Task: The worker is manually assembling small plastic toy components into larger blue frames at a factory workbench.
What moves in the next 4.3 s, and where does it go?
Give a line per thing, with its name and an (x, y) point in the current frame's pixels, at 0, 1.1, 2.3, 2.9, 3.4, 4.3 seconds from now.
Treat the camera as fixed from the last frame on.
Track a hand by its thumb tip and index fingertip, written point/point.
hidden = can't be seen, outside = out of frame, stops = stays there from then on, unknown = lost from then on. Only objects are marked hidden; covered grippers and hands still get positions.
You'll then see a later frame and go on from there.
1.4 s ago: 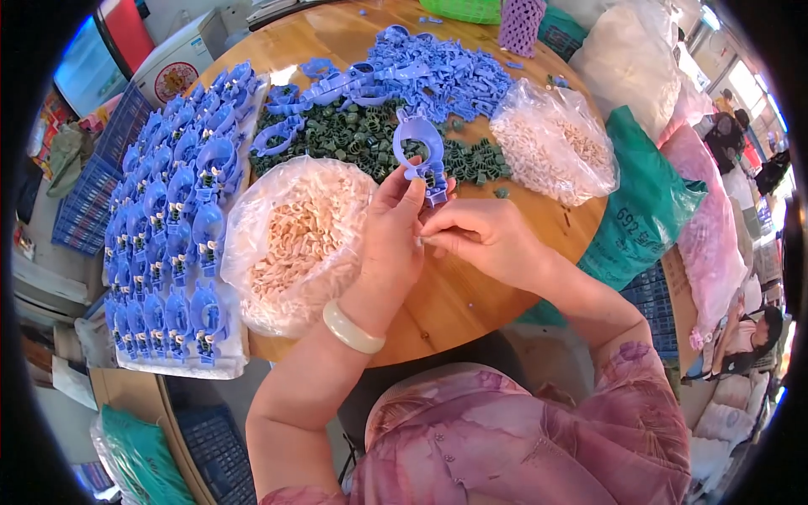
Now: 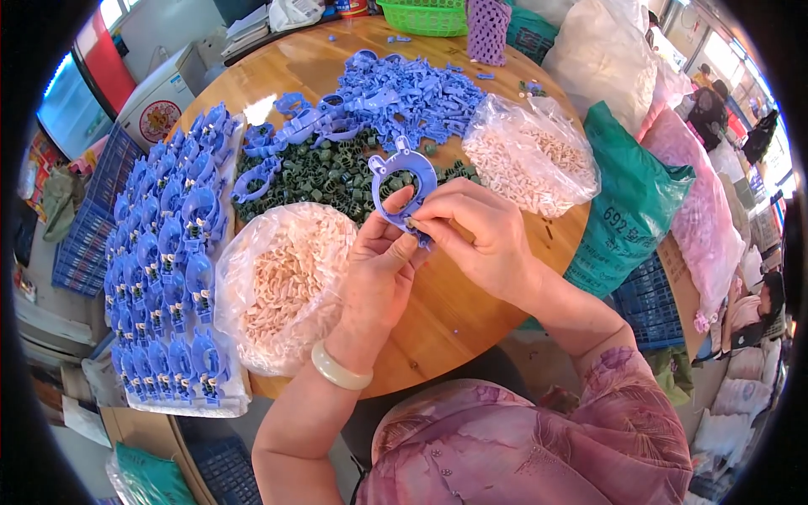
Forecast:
blue ring-shaped toy frame: (404, 196) (416, 209) (418, 202) stops
small cream plastic piece: hidden hidden hidden (539, 140) (468, 195) (442, 211)
left hand: (412, 233)/(406, 191) (425, 248)/(406, 190) (414, 236)/(424, 201) (413, 235)/(424, 203) (423, 237)/(428, 200) (428, 243)/(423, 197)
right hand: (426, 223)/(429, 216) (438, 241)/(441, 229) (543, 156)/(538, 149) (550, 144)/(545, 141) (486, 200)/(472, 187) (455, 216)/(466, 212)

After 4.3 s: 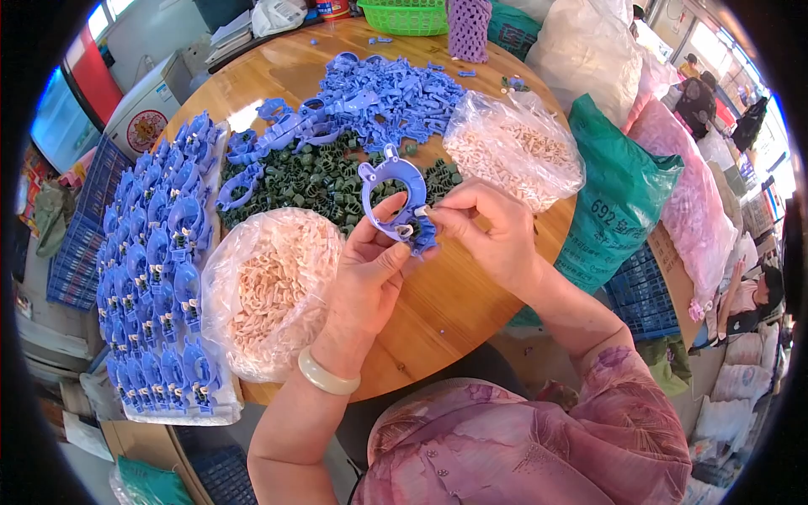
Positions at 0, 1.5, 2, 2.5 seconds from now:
blue ring-shaped toy frame: (398, 202) (428, 204) (426, 212) (417, 224)
small cream plastic piece: (422, 211) (441, 225) hidden hidden
left hand: (408, 244)/(403, 197) (426, 263)/(426, 211) (406, 248)/(413, 205) (386, 231)/(388, 200)
right hand: (435, 215)/(445, 211) (452, 184)/(433, 182) (439, 202)/(440, 201) (433, 216)/(451, 214)

